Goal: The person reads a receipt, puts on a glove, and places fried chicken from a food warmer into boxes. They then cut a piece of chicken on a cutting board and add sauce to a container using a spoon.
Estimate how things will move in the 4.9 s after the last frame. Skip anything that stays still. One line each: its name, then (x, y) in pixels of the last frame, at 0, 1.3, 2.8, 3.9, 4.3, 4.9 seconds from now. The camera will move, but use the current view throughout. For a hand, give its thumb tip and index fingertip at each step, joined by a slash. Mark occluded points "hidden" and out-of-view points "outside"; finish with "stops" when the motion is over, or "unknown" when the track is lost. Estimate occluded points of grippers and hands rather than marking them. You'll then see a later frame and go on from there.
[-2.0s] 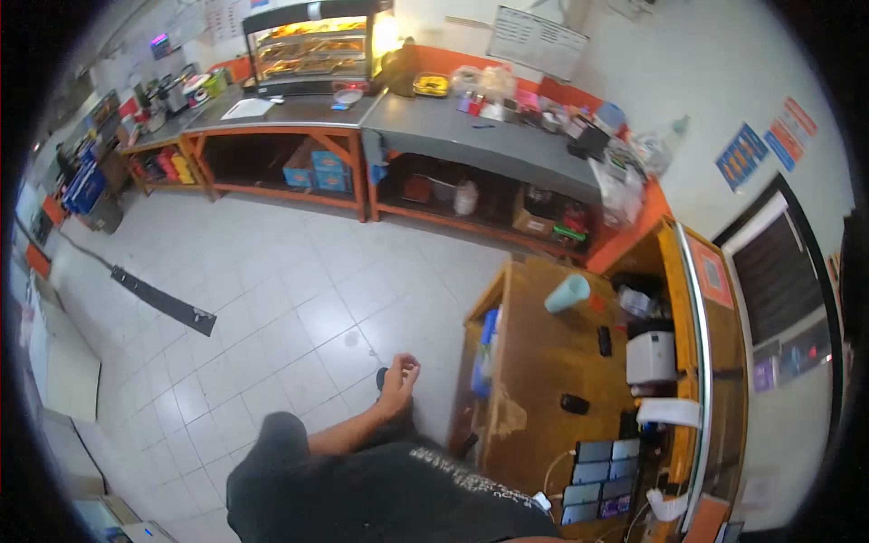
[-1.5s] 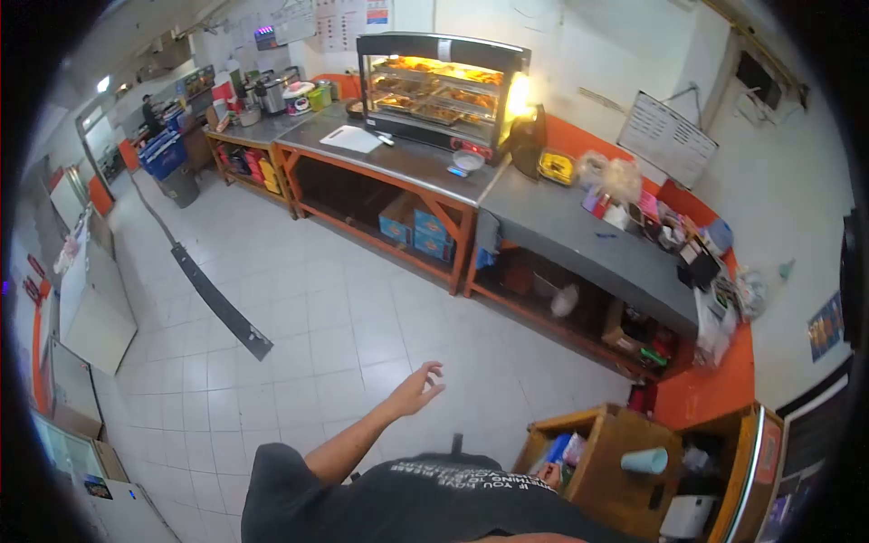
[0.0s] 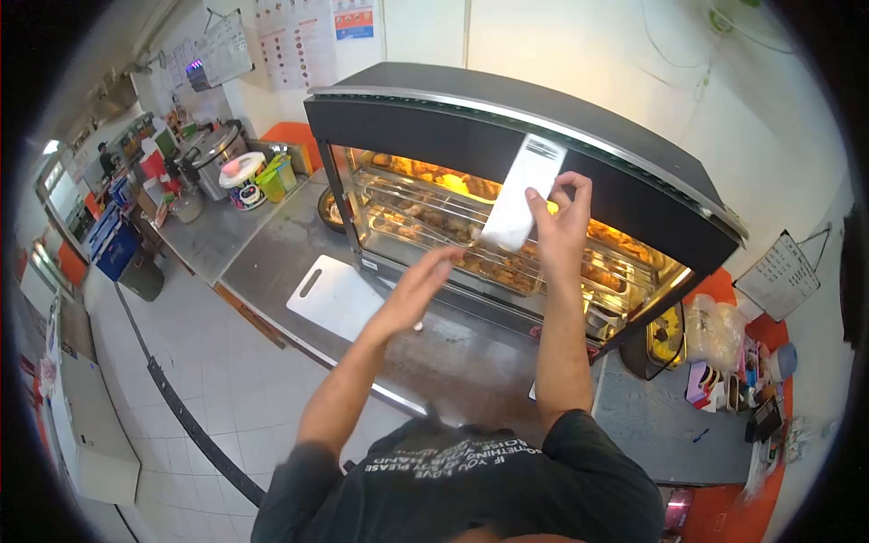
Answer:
white paper receipt: (523, 193) (360, 133) (353, 152) (377, 267) (386, 285) (377, 276)
left hand: (449, 268)/(462, 252) (344, 96)/(347, 89) (333, 116)/(349, 103) (333, 215)/(333, 215) (376, 291)/(375, 278) (375, 283)/(376, 270)
right hand: (529, 191)/(557, 179) (342, 171)/(357, 168) (327, 193)/(331, 191) (431, 351)/(443, 350) (376, 291)/(396, 290) (375, 278)/(383, 274)

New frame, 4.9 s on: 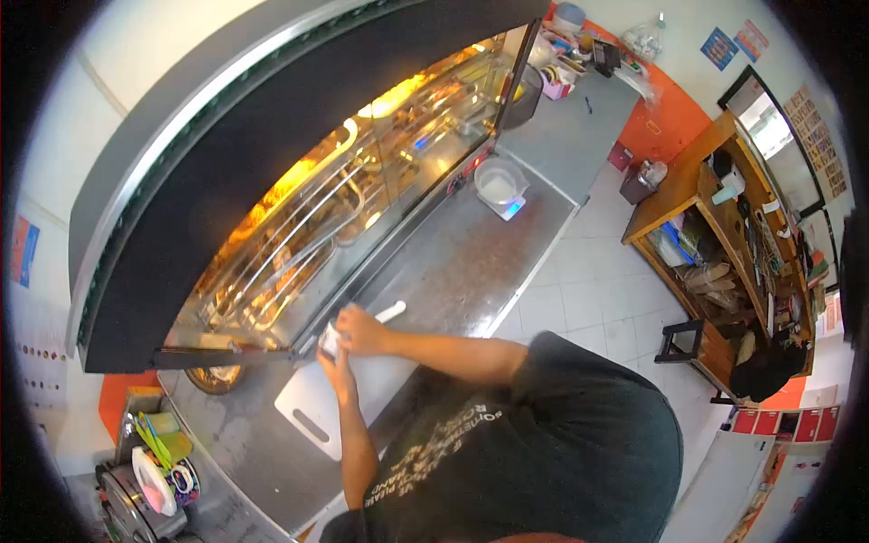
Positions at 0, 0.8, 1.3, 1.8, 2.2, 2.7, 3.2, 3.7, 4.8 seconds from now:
white paper receipt: (331, 339) (366, 292) (564, 253) (391, 392) (139, 274) (174, 293) (145, 292) stops
left hand: (342, 343)/(321, 338) (390, 321)/(390, 315) (599, 383)/(570, 289) (396, 392)/(365, 370) (112, 296)/(78, 266) (148, 321)/(114, 275) (177, 387)/(143, 399) (222, 363)/(218, 364) (411, 508)/(401, 514)
right hand: (339, 341)/(336, 329) (661, 200)/(587, 177) (668, 220)/(696, 308) (581, 281)/(480, 224) (196, 317)/(189, 301) (226, 332)/(208, 303) (367, 292)/(361, 265) (404, 345)/(401, 334) (359, 478)/(352, 490)

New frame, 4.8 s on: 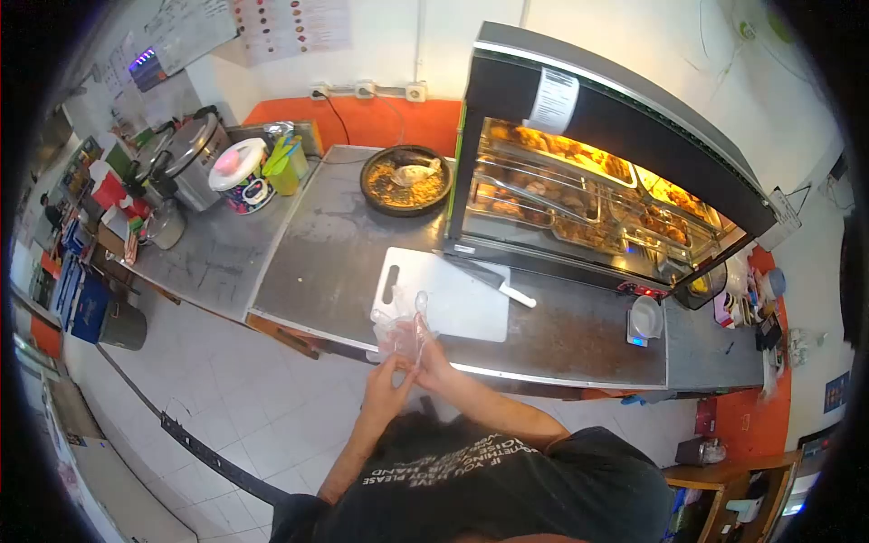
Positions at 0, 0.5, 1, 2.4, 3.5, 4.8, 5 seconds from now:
paper clamshell takeaway box: hidden hidden hidden (131, 225) (125, 220) (194, 282) (206, 244)
paper clamshell takeaway box: hidden hidden hidden (134, 222) (129, 217) (204, 349) (259, 357)
left hand: (416, 372)/(406, 364) (235, 385)/(228, 380) (151, 313)/(149, 304) (132, 235)/(128, 232) (124, 237)/(118, 223) (183, 263)/(189, 266) (197, 254)/(208, 250)
right hand: (421, 315)/(393, 320) (233, 320)/(221, 322) (151, 257)/(149, 267) (151, 233)/(152, 237) (156, 257)/(162, 262) (222, 373)/(225, 379) (265, 380)/(268, 385)

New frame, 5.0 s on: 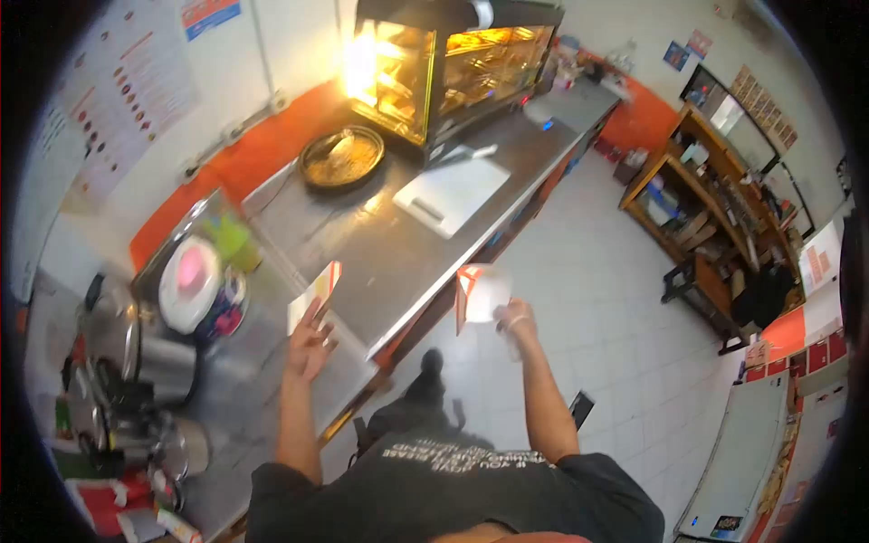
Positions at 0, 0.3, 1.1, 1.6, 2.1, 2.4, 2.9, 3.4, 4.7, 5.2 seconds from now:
paper clamshell takeaway box: (314, 299) (425, 189) (514, 141) (512, 133) (508, 155) (509, 144) (506, 132) (516, 114) (533, 97) (514, 123)
paper clamshell takeaway box: (481, 295) (551, 225) (538, 125) (538, 105) stops
metal tray of fried chicken: hidden hidden (510, 56) (510, 56) (510, 56) (510, 56) (529, 61) (519, 60) stops
fried chicken drumstick: hidden hidden hidden hidden hidden hidden hidden hidden (542, 76) (522, 137)
sliding glass warmer door: hidden hidden (519, 59) (520, 57) (496, 68) (463, 81) stops
left hand: (315, 321)/(321, 303) (417, 189)/(422, 191) (501, 138)/(499, 134) (513, 133)/(494, 139) (526, 170)/(515, 177) (533, 158)/(519, 162) (529, 146)/(512, 149) (542, 128)/(518, 127) (541, 103)/(528, 108) (518, 128)/(515, 134)
right hand: (497, 311)/(499, 314) (561, 257)/(559, 261) (549, 148)/(547, 155) (541, 66)/(543, 63) (539, 65)/(533, 64) (528, 60)/(525, 57) (545, 76)/(542, 76) (520, 63)/(516, 62) (553, 76)/(547, 67) (548, 86)/(544, 85)

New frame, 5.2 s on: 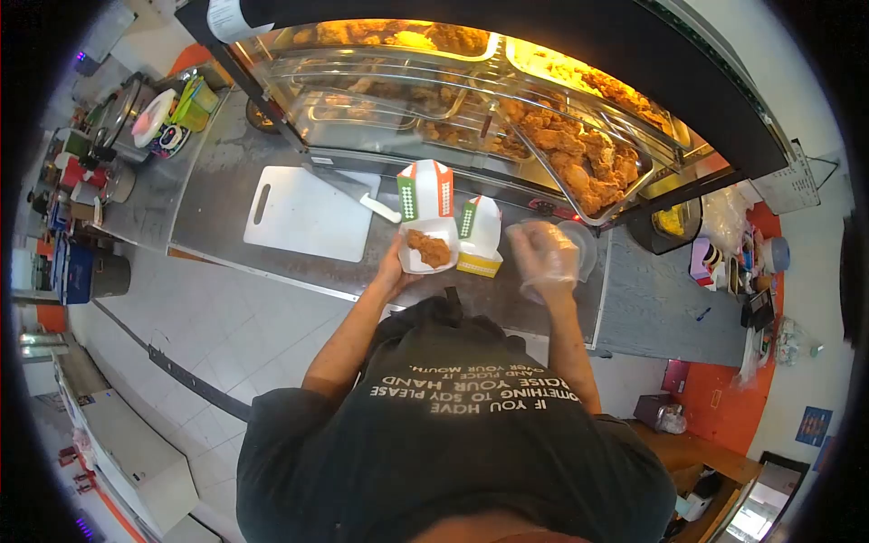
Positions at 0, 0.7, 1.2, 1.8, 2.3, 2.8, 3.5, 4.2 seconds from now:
paper clamshell takeaway box: (428, 220) (455, 225) stops
paper clamshell takeaway box: (479, 238) (479, 238) (479, 238) (517, 242) (511, 242) stops
fried chicken drumstick: (429, 248) (449, 242) stops
left hand: (400, 233)/(418, 233) (438, 243)/(421, 228) (481, 257)/(475, 272) (489, 265)/(486, 256) (490, 271)/(483, 254) (467, 281)/(465, 261) (409, 278)/(406, 266) (393, 290)/(388, 278)
right hand: (516, 234)/(527, 223) (587, 185)/(577, 186) (551, 148)/(552, 148) (554, 276)/(565, 273) (507, 173)/(509, 159) (469, 131)/(479, 128) (492, 135)/(501, 130) (499, 151)/(508, 139)

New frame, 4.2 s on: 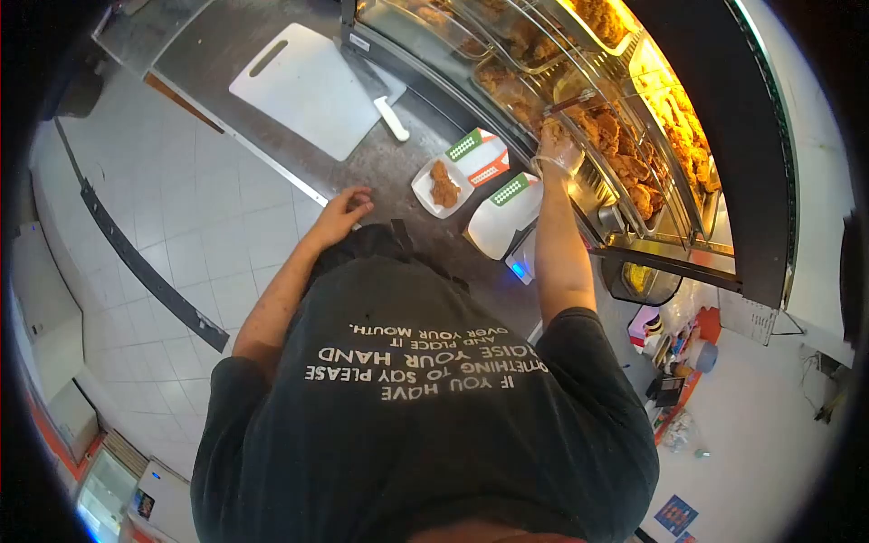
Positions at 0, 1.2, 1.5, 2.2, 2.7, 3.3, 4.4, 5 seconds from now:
handful of small fried chicken bits: (551, 133) (559, 254) (546, 249) (546, 249) (546, 249) (546, 249) hidden hidden
left hand: (369, 208)/(369, 193) (386, 206)/(387, 197) (397, 212)/(400, 202) (380, 207)/(382, 197) (373, 205)/(374, 197) (390, 211)/(392, 200) (387, 205)/(385, 197) (388, 197)/(385, 192)
right hand: (541, 131)/(555, 126) (569, 240)/(565, 241) (562, 242)/(553, 248) (560, 145)/(560, 160) (565, 252)/(569, 256) (564, 149)/(560, 155) (595, 147)/(605, 151) (593, 149)/(602, 155)

